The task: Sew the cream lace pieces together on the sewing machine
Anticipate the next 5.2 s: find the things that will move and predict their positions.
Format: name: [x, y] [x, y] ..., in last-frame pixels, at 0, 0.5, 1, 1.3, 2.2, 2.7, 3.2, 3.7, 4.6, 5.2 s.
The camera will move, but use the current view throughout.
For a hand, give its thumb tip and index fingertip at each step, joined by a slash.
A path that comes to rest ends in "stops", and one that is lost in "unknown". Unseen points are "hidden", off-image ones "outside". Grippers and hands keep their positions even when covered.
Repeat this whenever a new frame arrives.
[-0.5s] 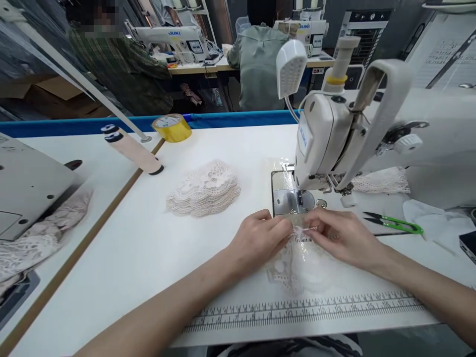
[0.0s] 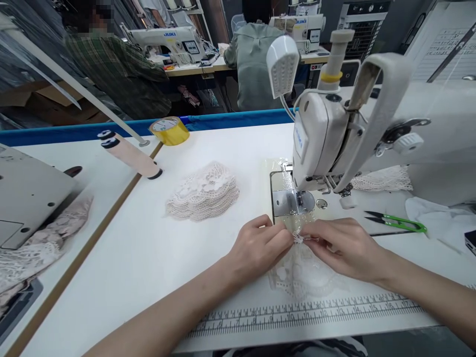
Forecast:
cream lace piece: [301, 268] [305, 275] [308, 260] [311, 258] [310, 235] [311, 231] [311, 228] [307, 216] [310, 206] [310, 213]
left hand: [288, 235]/[283, 252] [297, 244]/[305, 245] [297, 233]/[299, 223] [303, 251]/[305, 238] [305, 233]/[307, 215] [305, 232]/[307, 213] [305, 229]/[306, 208] [293, 231]/[295, 236] [310, 215]/[292, 228] [301, 239]/[312, 229]
right hand: [313, 241]/[301, 237] [319, 259]/[315, 265] [306, 222]/[301, 224] [309, 221]/[298, 216] [330, 219]/[310, 203] [329, 217]/[309, 202] [329, 210]/[311, 196] [325, 225]/[327, 235] [322, 204]/[323, 212] [322, 227]/[319, 234]

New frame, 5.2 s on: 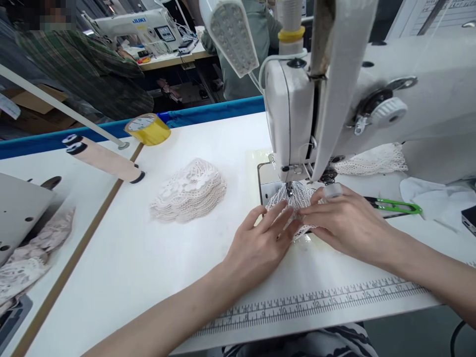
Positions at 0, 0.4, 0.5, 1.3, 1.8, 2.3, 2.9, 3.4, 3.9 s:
cream lace piece: [299, 204] [297, 203] [296, 202] [295, 196] [294, 200] [291, 194] [290, 190] [287, 188] [288, 184]
left hand: [290, 232]/[301, 221] [289, 226]/[299, 215] [289, 222]/[297, 210] [288, 199]/[289, 215] [291, 225]/[296, 213] [292, 218]/[294, 202] [291, 220]/[293, 208] [292, 216]/[292, 202] [289, 213]/[292, 200]
right hand: [311, 219]/[309, 226] [309, 213]/[303, 219] [308, 211]/[301, 214] [299, 199]/[297, 197] [305, 209]/[299, 210] [305, 200]/[297, 198] [303, 209]/[293, 205] [302, 206]/[295, 193] [301, 205]/[294, 189]

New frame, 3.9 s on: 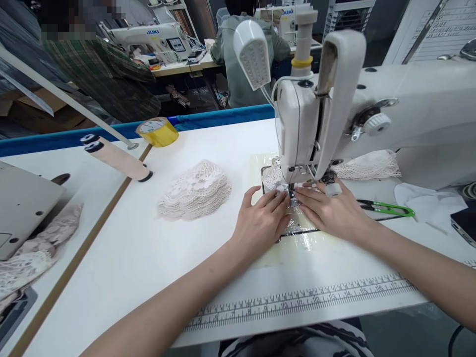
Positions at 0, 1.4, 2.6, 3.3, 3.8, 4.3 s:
cream lace piece: [290, 185] [297, 220] [296, 205] [296, 210] [294, 205] [292, 197]
left hand: [291, 213]/[293, 201] [292, 221]/[295, 206] [292, 224]/[295, 214] [285, 224]/[295, 210] [286, 219]/[295, 209] [289, 222]/[297, 211]
right hand: [302, 205]/[295, 191] [300, 212]/[297, 196] [309, 213]/[302, 216] [310, 215]/[301, 218] [306, 211]/[298, 210] [307, 210]/[296, 208]

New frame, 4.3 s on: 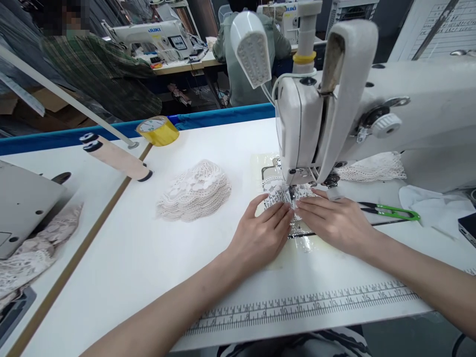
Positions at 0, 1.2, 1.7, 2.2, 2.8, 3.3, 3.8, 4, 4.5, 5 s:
cream lace piece: [293, 199] [286, 185] [282, 204] [296, 239] [296, 244] [298, 245] [301, 253] [302, 254] [309, 260] [339, 290]
left hand: [290, 225]/[298, 213] [292, 212]/[292, 197] [305, 248]/[295, 232] [282, 216]/[275, 217] [279, 217]/[276, 222] [286, 224]/[286, 223] [287, 224]/[287, 231] [288, 224]/[288, 232] [289, 226]/[295, 224] [308, 254]/[306, 261]
right hand: [308, 213]/[298, 210] [302, 209]/[299, 198] [307, 219]/[289, 215] [316, 226]/[318, 242] [306, 221]/[297, 222] [300, 222]/[296, 220] [306, 227]/[297, 219] [307, 228]/[296, 223] [316, 237]/[303, 245] [314, 243]/[319, 253]

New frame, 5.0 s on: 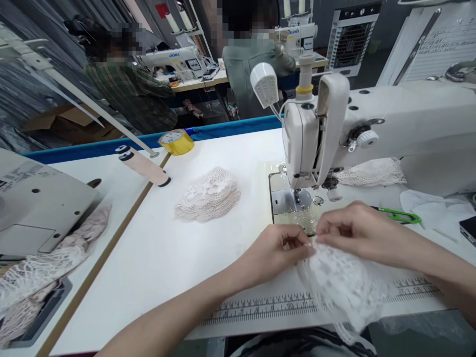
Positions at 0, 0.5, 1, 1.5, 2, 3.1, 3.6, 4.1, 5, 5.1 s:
cream lace piece: [341, 283] [323, 246] [320, 231] [312, 231] [310, 221] [312, 213] [310, 207] [305, 205] [308, 200] [308, 199]
left hand: [312, 251]/[310, 257] [303, 235]/[309, 228] [303, 232]/[309, 219] [303, 233]/[306, 216] [305, 231]/[306, 213] [298, 222]/[303, 211] [296, 203]/[299, 211] [299, 225]/[303, 219] [298, 219]/[299, 215] [298, 218]/[299, 215]
right hand: [317, 240]/[322, 249] [308, 211]/[306, 212] [325, 202]/[318, 194] [312, 214]/[305, 204] [311, 211]/[305, 197] [311, 222]/[308, 209] [306, 214]/[307, 203] [317, 212]/[307, 214] [315, 214]/[304, 210] [315, 214]/[304, 210]

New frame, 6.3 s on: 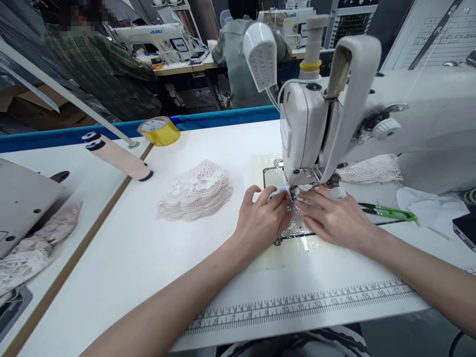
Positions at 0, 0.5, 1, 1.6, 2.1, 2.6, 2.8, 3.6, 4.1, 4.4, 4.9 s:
cream lace piece: [302, 190] [304, 195] [301, 218] [301, 214] [283, 208] [270, 196] [268, 195] [292, 198] [297, 198] [289, 201] [289, 200]
left hand: [292, 209]/[291, 201] [292, 211]/[295, 201] [288, 215]/[282, 212] [292, 225]/[284, 224] [283, 211]/[284, 198] [299, 230]/[298, 212] [301, 231]/[299, 212] [295, 216]/[295, 201] [292, 202]/[294, 203] stops
right hand: [305, 215]/[297, 203] [306, 212]/[299, 201] [332, 201]/[315, 204] [324, 192]/[313, 196] [325, 212]/[299, 213] [328, 213]/[302, 214] [327, 213]/[301, 215] [306, 199]/[303, 199] [305, 196]/[304, 196] stops

